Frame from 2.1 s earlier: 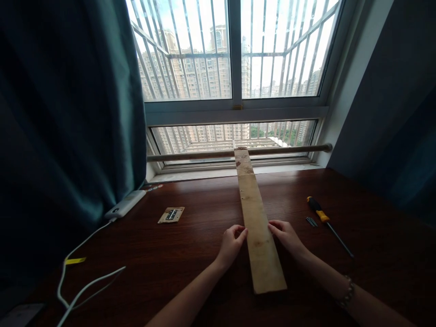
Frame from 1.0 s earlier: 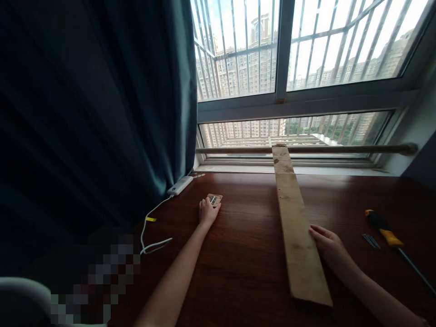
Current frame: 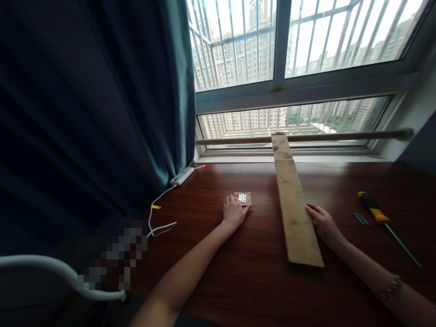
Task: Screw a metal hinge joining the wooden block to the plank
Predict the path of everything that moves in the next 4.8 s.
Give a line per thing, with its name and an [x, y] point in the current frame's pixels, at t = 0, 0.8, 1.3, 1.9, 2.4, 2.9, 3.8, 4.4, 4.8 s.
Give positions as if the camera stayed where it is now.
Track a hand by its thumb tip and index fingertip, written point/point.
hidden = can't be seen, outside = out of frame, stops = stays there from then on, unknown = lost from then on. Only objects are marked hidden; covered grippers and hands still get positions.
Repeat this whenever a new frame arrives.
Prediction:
small wooden block: [243, 199] [249, 200] [249, 202] [249, 205] [250, 204] [252, 197] [258, 189] [254, 194] [253, 201]
metal hinge: [243, 197] [252, 201] [251, 202] [252, 206] [254, 203] hidden hidden [269, 194] [272, 190]
left hand: [252, 205]/[239, 201] [251, 208]/[251, 203] [250, 209]/[246, 194] [248, 213]/[246, 193] [251, 213]/[248, 192] [249, 197]/[242, 185] [253, 199]/[251, 190] [252, 198]/[246, 185] [255, 208]/[245, 193]
right hand: [306, 208]/[304, 205] [307, 207]/[304, 204] [306, 207]/[305, 204] [304, 207]/[306, 197] [259, 211]/[254, 209] [258, 204]/[255, 204] [267, 198]/[264, 194] [270, 192]/[269, 192] [277, 192]/[274, 190]

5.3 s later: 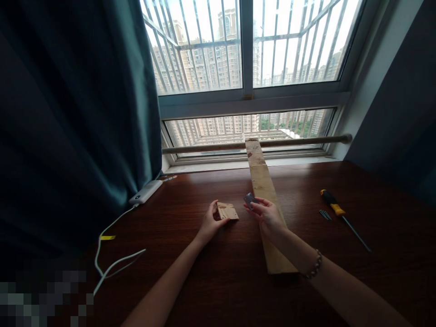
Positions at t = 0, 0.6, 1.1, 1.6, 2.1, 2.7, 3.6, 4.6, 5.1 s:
small wooden block: [228, 212] [227, 212] [228, 212] [219, 215] [219, 215] [219, 215] [219, 215] [219, 215] [231, 213]
metal hinge: [250, 199] [254, 195] [254, 192] [249, 193] [247, 191] [249, 198] [250, 197] [248, 199] [265, 184]
left hand: [229, 218]/[220, 201] [229, 218]/[218, 201] [227, 220]/[218, 204] [235, 202]/[235, 201] [249, 193]/[248, 192] [249, 199]/[251, 196] [249, 200]/[248, 199] [247, 198]/[246, 200] [238, 221]/[226, 200]
right hand: [251, 203]/[255, 199] [257, 195]/[257, 195] [256, 195]/[260, 187] [252, 195]/[253, 191] [251, 197]/[248, 192] [253, 201]/[250, 198] [253, 200]/[255, 202] [251, 203]/[248, 200] [265, 189]/[268, 186]

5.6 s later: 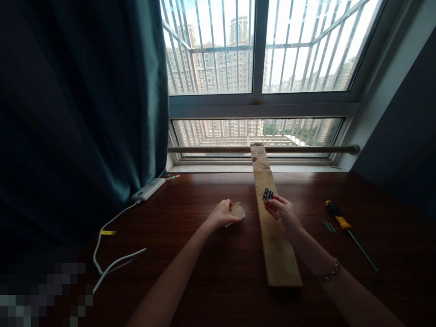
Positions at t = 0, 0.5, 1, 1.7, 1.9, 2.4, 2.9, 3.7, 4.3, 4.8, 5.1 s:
small wooden block: [236, 213] [247, 208] [249, 208] [245, 204] [244, 203] [242, 202] [243, 202] [243, 203] [243, 203] [239, 196] [243, 191]
metal hinge: [268, 195] [260, 203] [261, 206] [261, 206] [260, 206] [260, 203] [259, 205] [258, 207] [259, 204] [252, 196] [255, 188]
left hand: [241, 221]/[233, 209] [250, 222]/[246, 201] [253, 222]/[249, 194] [259, 211]/[263, 210] [258, 210]/[260, 210] [257, 210]/[256, 205] [260, 215]/[260, 205] [258, 212]/[258, 206] [258, 213]/[259, 208] [252, 200]/[251, 199] [254, 192]/[252, 191]
right hand: [268, 200]/[270, 196] [259, 206]/[260, 205] [258, 208]/[260, 206] [257, 209]/[261, 208] [256, 209]/[260, 209] [257, 207]/[260, 202] [257, 208]/[259, 203] [257, 206]/[258, 205] [257, 207]/[258, 206] [261, 201]/[260, 193] [262, 197]/[261, 190]

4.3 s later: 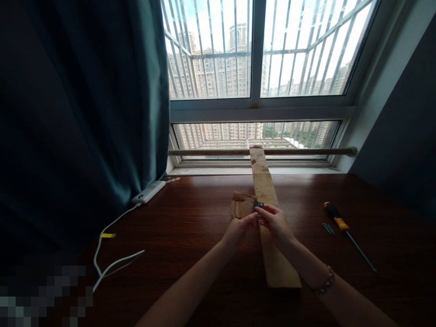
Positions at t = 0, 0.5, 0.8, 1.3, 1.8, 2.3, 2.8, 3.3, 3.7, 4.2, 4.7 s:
small wooden block: [242, 205] [238, 198] [242, 193] stops
metal hinge: [258, 206] [251, 198] [254, 191] stops
left hand: [257, 214]/[258, 210] [252, 202]/[250, 201] [253, 194]/[251, 194] stops
right hand: [256, 209]/[257, 208] [260, 203]/[259, 195] [261, 199]/[260, 192] [258, 208]/[253, 195] [258, 208]/[253, 195] [258, 208]/[254, 195] [259, 209]/[254, 196] [258, 209]/[254, 197] [258, 208]/[255, 195] [329, 212]/[325, 212] [330, 221]/[326, 221]

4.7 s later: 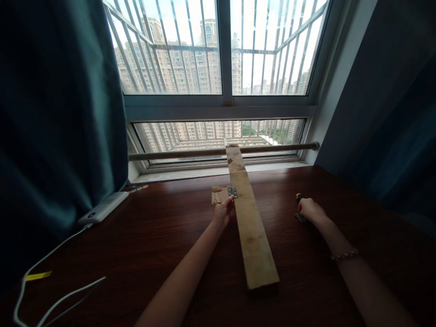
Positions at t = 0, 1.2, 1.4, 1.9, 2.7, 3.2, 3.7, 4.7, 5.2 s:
right hand: [302, 212]/[299, 212] [232, 187]/[228, 187] [232, 187]/[228, 187] [233, 190]/[229, 188] [295, 242]/[292, 240] [278, 222]/[276, 223] [239, 187]/[242, 184] [234, 185]/[236, 183] [279, 198]/[279, 197]

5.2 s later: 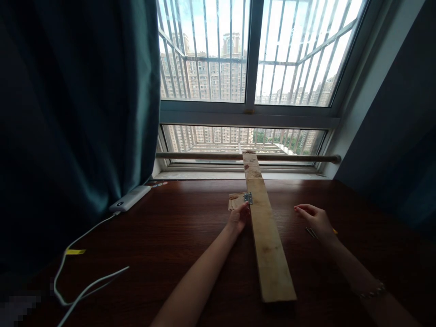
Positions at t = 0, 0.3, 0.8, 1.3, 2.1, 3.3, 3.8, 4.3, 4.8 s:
black and yellow screwdriver: [334, 231] [325, 219] [327, 223] [330, 214] [204, 176] [215, 179] [224, 187] stops
left hand: [248, 203]/[248, 203] [246, 203]/[246, 204] [247, 205]/[247, 205] [237, 209]/[241, 213] [185, 162]/[186, 165] [226, 182]/[220, 182] [233, 195]/[229, 191] stops
right hand: [297, 209]/[296, 208] [320, 218]/[322, 216] [322, 224]/[327, 221] [324, 208]/[322, 211] [271, 189]/[265, 190] [247, 210]/[242, 183] [246, 209]/[247, 180] [248, 209]/[249, 181] [248, 207]/[249, 186]

